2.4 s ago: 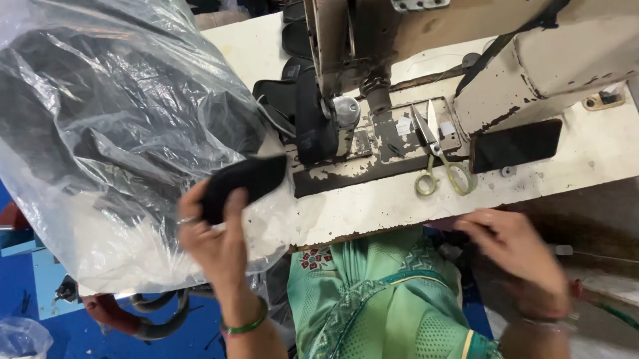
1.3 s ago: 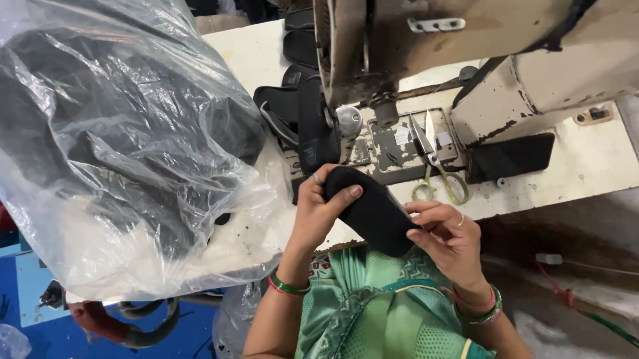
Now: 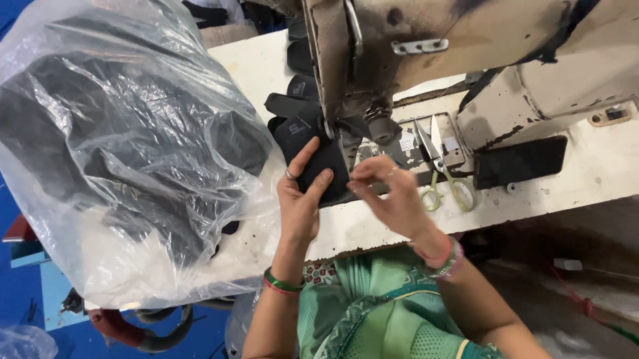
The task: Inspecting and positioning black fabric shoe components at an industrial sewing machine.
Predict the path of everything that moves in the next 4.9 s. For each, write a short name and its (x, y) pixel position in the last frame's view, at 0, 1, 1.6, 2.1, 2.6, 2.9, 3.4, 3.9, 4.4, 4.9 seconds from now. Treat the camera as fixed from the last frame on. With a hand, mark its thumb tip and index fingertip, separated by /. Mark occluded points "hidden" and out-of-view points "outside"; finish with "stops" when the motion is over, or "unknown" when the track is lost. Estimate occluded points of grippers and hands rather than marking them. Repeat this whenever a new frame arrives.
black fabric shoe tongue: (313, 160) (312, 136) (292, 123) (297, 147) (301, 150) (291, 147) (311, 165) (319, 164) (314, 148) (297, 122)
left hand: (330, 174)/(317, 142) (333, 159)/(315, 113) (323, 141)/(289, 107) (317, 165)/(315, 146) (311, 159)/(295, 138) (284, 158)/(246, 143) (308, 187)/(304, 175) (328, 187)/(303, 173) (326, 169)/(299, 156) (312, 140)/(282, 115)
right hand: (355, 177)/(365, 167) (430, 180)/(435, 164) (379, 204)/(378, 193) (336, 167)/(326, 170) (334, 159)/(328, 168) (332, 152)/(326, 163) (333, 169)/(330, 160) (344, 165)/(355, 146) (365, 161)/(376, 135) (609, 100)/(618, 83)

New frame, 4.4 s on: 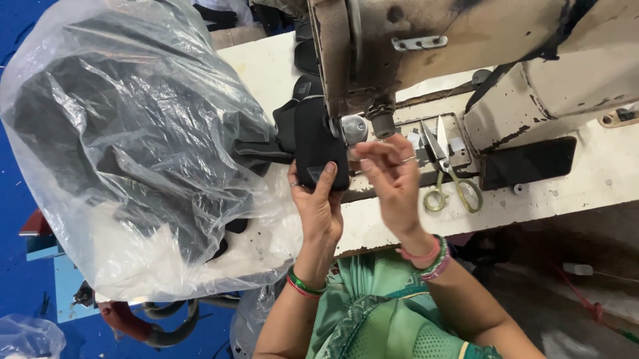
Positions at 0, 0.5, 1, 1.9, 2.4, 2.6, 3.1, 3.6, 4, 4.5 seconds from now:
black fabric shoe tongue: (321, 146) (303, 120) (308, 129) (308, 129) (308, 129) (308, 129) (308, 129) (308, 129) hidden hidden
black fabric shoe tongue: hidden hidden hidden (301, 257) (362, 223) (357, 219) (361, 213) (337, 167) (325, 157) (314, 143)
left hand: (331, 167)/(305, 154) (318, 137)/(289, 113) (298, 211)/(294, 197) (281, 253)/(278, 248) (349, 219)/(339, 197) (344, 214)/(338, 198) (343, 195)/(340, 183) (316, 145)/(311, 136) (315, 134)/(296, 116) (327, 168)/(317, 138)
right hand: (371, 159)/(382, 134) (621, 100)/(630, 83) unknown

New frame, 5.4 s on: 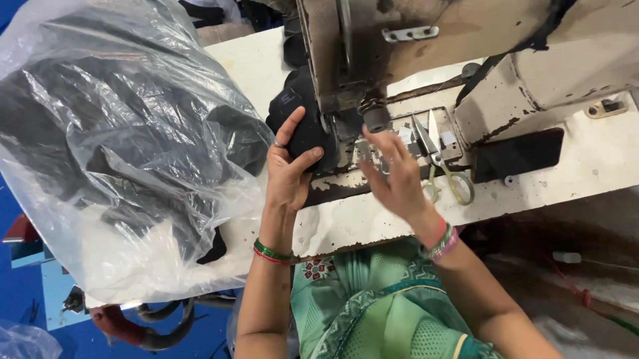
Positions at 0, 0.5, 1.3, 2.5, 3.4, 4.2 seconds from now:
black fabric shoe tongue: (305, 128) (286, 121) (296, 145) (314, 161) (305, 133) (301, 126)
left hand: (323, 153)/(305, 110) (321, 143)/(291, 109) (314, 159)/(291, 134) (311, 177)/(311, 169) (313, 154)/(286, 146) (282, 207)/(262, 195)
right hand: (367, 155)/(373, 135) (366, 133)/(371, 120) (328, 158)/(327, 165) (333, 157)/(334, 147) (433, 125)/(443, 114) unknown

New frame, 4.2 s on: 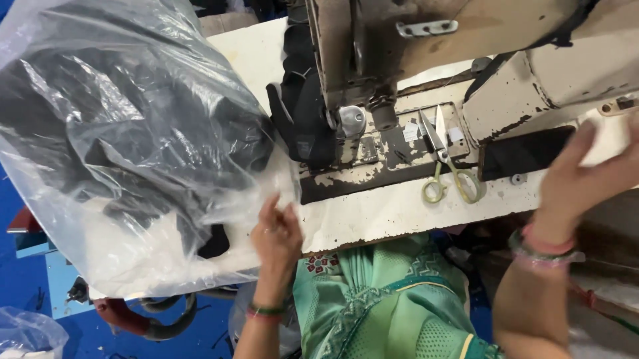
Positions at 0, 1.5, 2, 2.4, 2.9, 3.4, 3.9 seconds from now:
black fabric shoe tongue: (213, 241) (373, 211) (362, 202) (338, 164) (329, 156) (320, 144) (319, 140)
left hand: (290, 205)/(270, 192) (359, 195)/(358, 178) (346, 176)/(345, 165) (319, 132)/(316, 124) (299, 143)/(274, 118) (342, 170)/(328, 140) (339, 170)/(323, 131)

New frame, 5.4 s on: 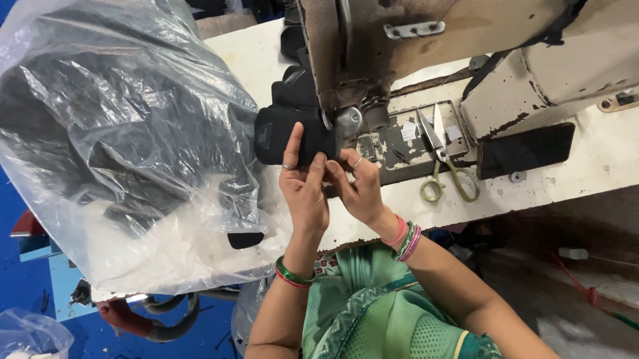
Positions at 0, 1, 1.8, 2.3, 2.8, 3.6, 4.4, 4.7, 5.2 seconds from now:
black fabric shoe tongue: (295, 138) (306, 162) (316, 144) (298, 113) (306, 115) (309, 126) stops
black fabric shoe tongue: (245, 236) (245, 236) (245, 236) (245, 236) (245, 236) (230, 250) (358, 236) (353, 233) (343, 186)
left hand: (323, 158)/(300, 127) (298, 179)/(287, 165) (328, 169)/(299, 160) (314, 140)/(281, 121) (299, 145)/(288, 154) (232, 255)/(217, 252) (348, 222)/(337, 196) (334, 207)/(330, 191) (326, 153)/(324, 147)
right hand: (333, 159)/(334, 165) (332, 158)/(326, 153) (352, 153)/(359, 136) (628, 75)/(621, 67) (565, 99)/(597, 86) (372, 98)/(373, 87) (377, 236)/(379, 199) (403, 245)/(404, 232) (387, 195)/(395, 195)

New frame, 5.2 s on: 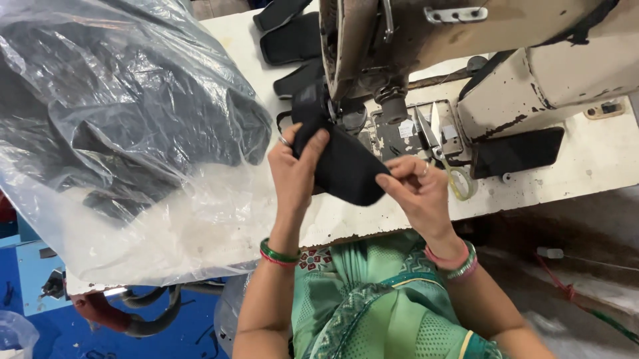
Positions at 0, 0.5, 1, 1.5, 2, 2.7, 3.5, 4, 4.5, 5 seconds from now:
black fabric shoe tongue: (341, 165) (326, 145) (315, 135) (314, 128) (312, 117) (302, 97) (302, 132) (302, 126) (294, 126) (291, 128)
left hand: (323, 133)/(320, 127) (311, 109)/(306, 106) (325, 158)/(317, 131) (327, 155)/(312, 115) (328, 148)/(309, 102) (323, 124)/(303, 84) (323, 152)/(314, 133) (319, 150)/(314, 137) (283, 131)/(241, 115) (285, 134)/(249, 115)
right hand: (382, 179)/(390, 178) (357, 167)/(370, 167) (353, 160)/(363, 148) (539, 101)/(533, 91) (625, 83)/outside (387, 179)/(388, 171) (338, 156)/(336, 167) (332, 151)/(335, 164) (334, 143)/(330, 161) (334, 125)/(334, 148)

